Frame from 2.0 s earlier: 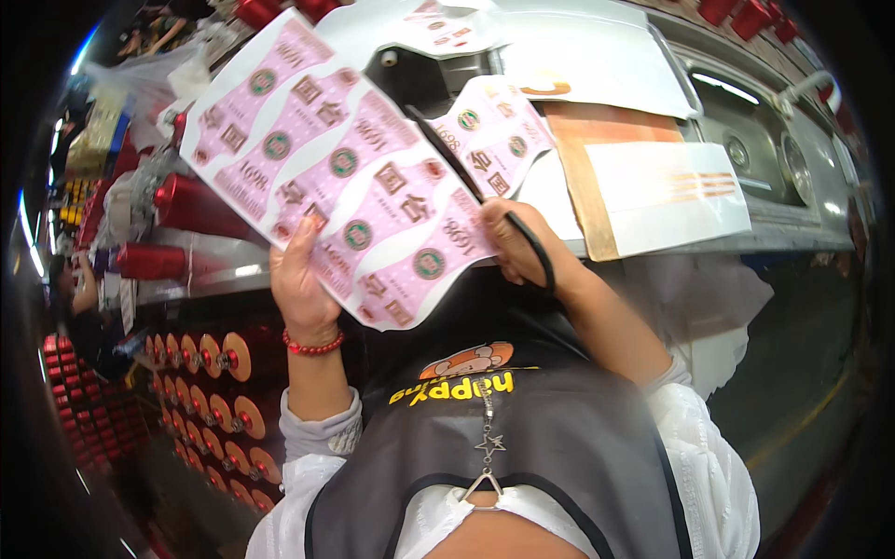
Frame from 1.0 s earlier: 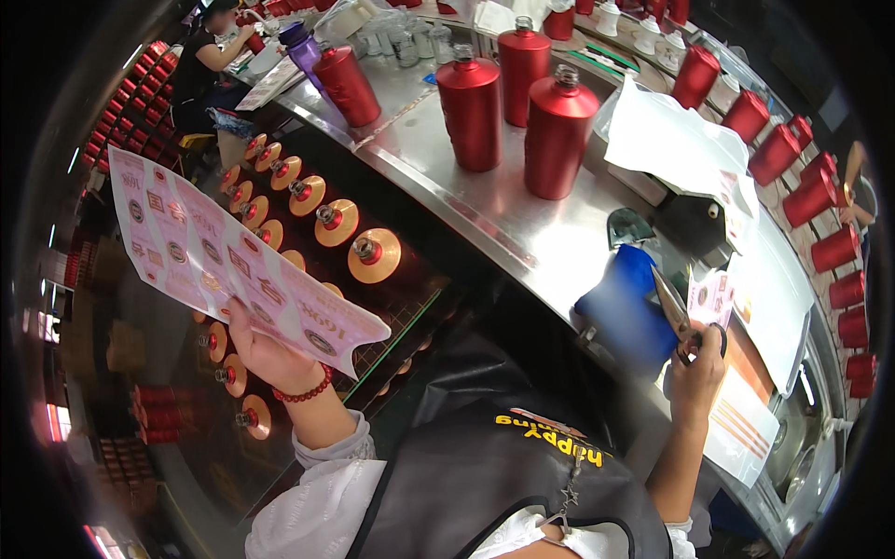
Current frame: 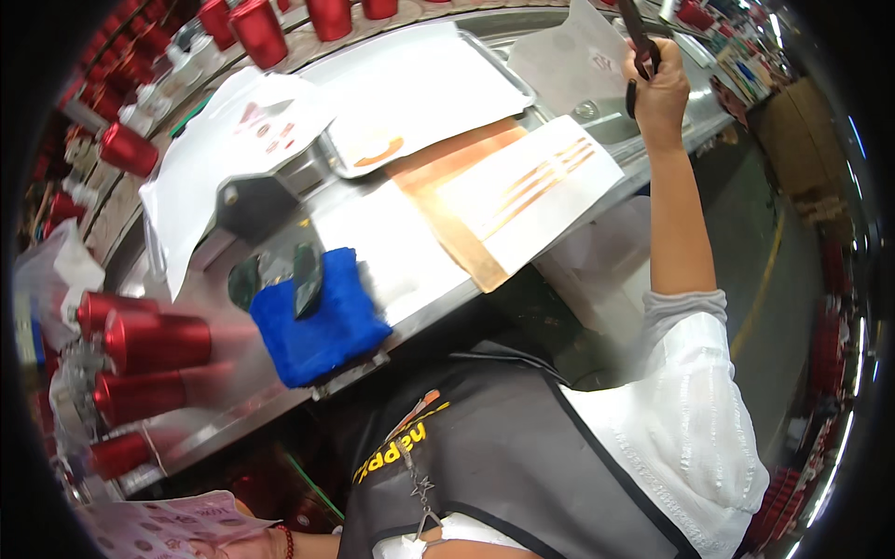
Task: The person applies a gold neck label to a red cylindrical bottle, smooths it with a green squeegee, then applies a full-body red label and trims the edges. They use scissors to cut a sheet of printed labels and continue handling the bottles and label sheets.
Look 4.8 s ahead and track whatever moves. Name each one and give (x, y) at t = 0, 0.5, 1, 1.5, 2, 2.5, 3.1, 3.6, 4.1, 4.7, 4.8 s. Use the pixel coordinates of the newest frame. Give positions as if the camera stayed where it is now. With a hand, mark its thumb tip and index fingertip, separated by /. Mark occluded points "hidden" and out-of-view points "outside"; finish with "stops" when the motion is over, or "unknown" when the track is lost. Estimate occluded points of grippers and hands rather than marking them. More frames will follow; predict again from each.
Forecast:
large pink label sheet: (168, 528) (156, 429) (193, 320) (212, 389) (281, 401) (261, 390) (205, 390) (190, 381) (199, 394) (218, 381) (221, 381)
small pink label piece: (573, 63) (583, 88) hidden hidden hidden hidden (573, 98) (573, 98) hidden hidden hidden
black scissors: (640, 42) (618, 63) (383, 233) (354, 203) (320, 195) (358, 287) (400, 371) (413, 339) (373, 380) (340, 387) (339, 385)
left hand: (186, 541)/(173, 517) (179, 466)/(166, 429) (208, 390)/(203, 338) (172, 503)/(152, 429) (215, 456)/(210, 439) (203, 469)/(196, 444) (202, 511)/(175, 488) (188, 508)/(164, 484) (176, 508)/(160, 479) (196, 499)/(183, 471) (201, 498)/(185, 472)
right hand: (623, 54)/(635, 45) (603, 73)/(614, 68) (357, 279)/(338, 254) (336, 248)/(328, 240) (304, 226)/(301, 224) (439, 354)/(423, 314) (429, 416)/(405, 378) (416, 397)/(417, 365) (397, 414)/(388, 384) (367, 421)/(364, 396) (367, 417)/(365, 396)

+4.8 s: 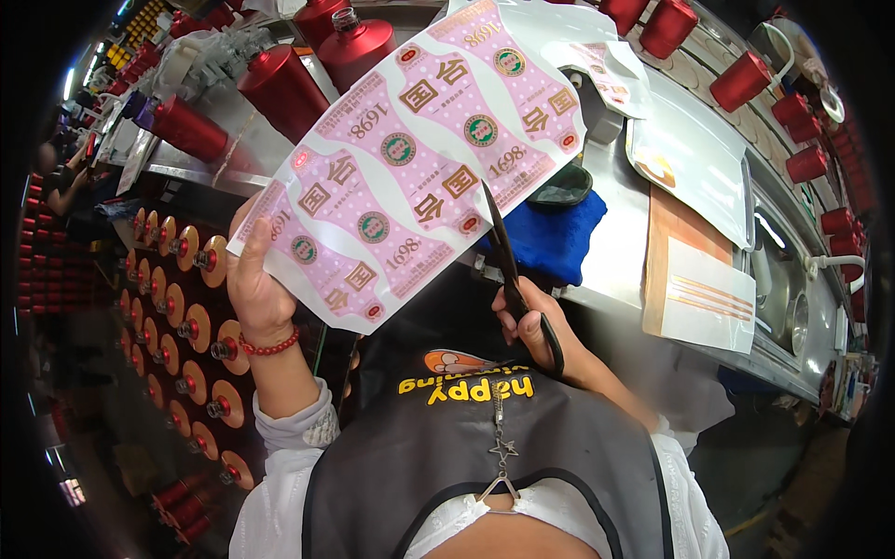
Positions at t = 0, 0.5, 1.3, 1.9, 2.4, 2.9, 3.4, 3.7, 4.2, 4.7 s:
large pink label sheet: (413, 168) (419, 179) (440, 179) (434, 204) (427, 233) (425, 248) (416, 265) (418, 268) (423, 274) (434, 271)
black scissors: (510, 277) (515, 276) (527, 279) (538, 280) (537, 282) (528, 280) (536, 276) (546, 287) (546, 286) (555, 307)
left hand: (260, 224)/(270, 191) (275, 243)/(287, 209) (290, 246)/(303, 212) (280, 238)/(295, 208) (286, 236)/(302, 211) (300, 247)/(315, 219) (313, 262)/(331, 233) (319, 270)/(335, 242) (326, 275)/(344, 247) (333, 280)/(350, 248)
right hand: (528, 320)/(498, 305) (533, 315)/(507, 314) (550, 320)/(521, 322) (570, 315)/(545, 323) (564, 314)/(554, 323) (562, 316)/(540, 328) (551, 302)/(497, 325) (548, 291)/(498, 331) (551, 281)/(481, 311) (494, 309)/(471, 278)

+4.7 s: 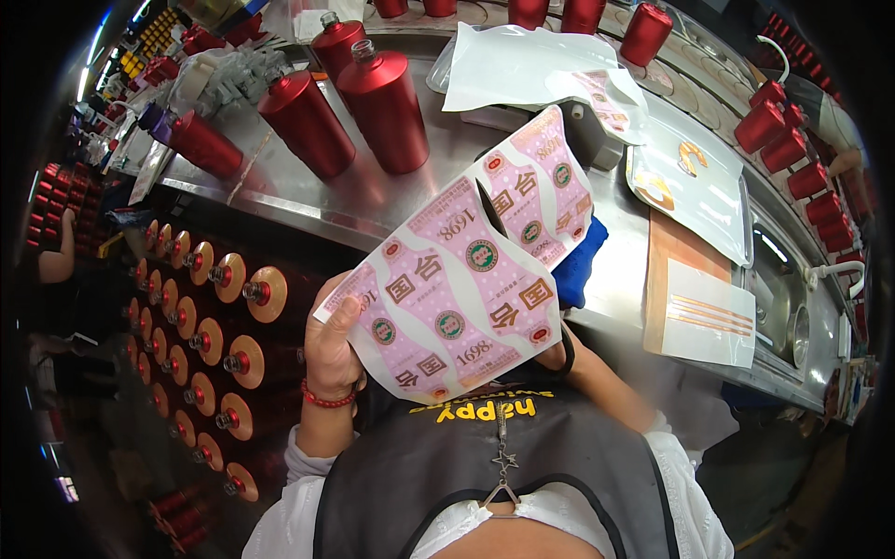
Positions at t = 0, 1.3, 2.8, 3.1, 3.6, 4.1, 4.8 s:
large pink label sheet: (445, 293) (211, 188) (240, 171) (231, 168) (246, 171) (272, 176) (272, 176)
small pink label piece: hidden (525, 196) (798, 294) (772, 299) (795, 310) stops
black scissors: (559, 328) (567, 164) (821, 321) (804, 312) (583, 227) (420, 222) (410, 198)
left hand: (349, 299)/(365, 270) (157, 227)/(164, 212) (231, 172)/(235, 180) (222, 170)/(227, 174) (312, 201)/(322, 156) (355, 318)/(356, 289) (419, 309)/(421, 310)
right hand: (501, 331)/(480, 301) (566, 184)/(586, 169) (826, 309)/(824, 319) (800, 298)/(803, 311) (600, 274)/(608, 238) (446, 253)/(456, 231) (497, 225)/(497, 206)

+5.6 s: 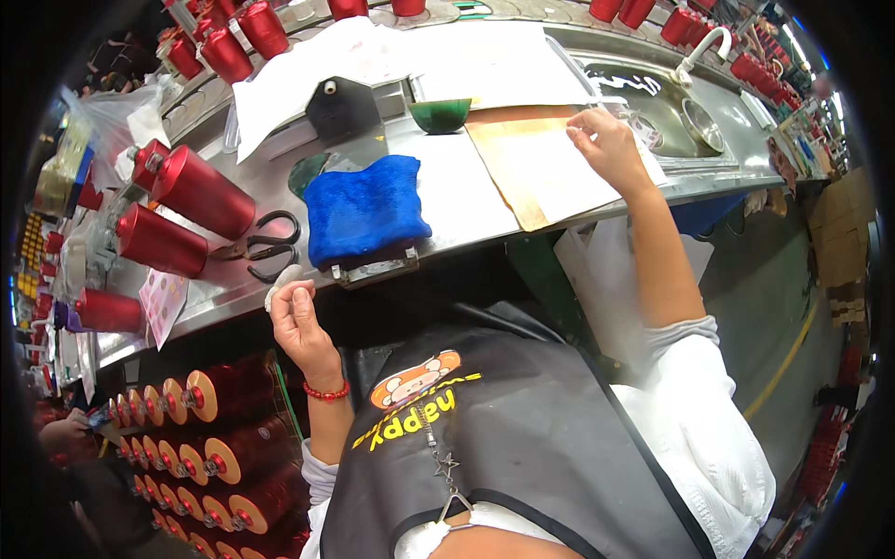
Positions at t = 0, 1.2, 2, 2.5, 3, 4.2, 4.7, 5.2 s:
green squeegee: (441, 115) (674, 175) (586, 207) hidden hidden hidden hidden hidden
white paper with pink label: (372, 58) (372, 58) (372, 58) (372, 58) (372, 58) (392, 77) (363, 59) (362, 55)
left hand: (296, 290)/(305, 283) (551, 228)/(547, 187) (530, 238)/(534, 230) (174, 169)/(168, 156) (58, 354)/(51, 350) (325, 161)/(321, 147) (310, 43)/(301, 37) (313, 25)/(308, 32)
right hand: (569, 129)/(570, 127) (685, 174)/(665, 139) (575, 223)/(572, 208) (577, 170)/(574, 152) (528, 136)/(517, 122) (369, 57)/(362, 50) (352, 38)/(352, 34) (363, 37)/(369, 29)

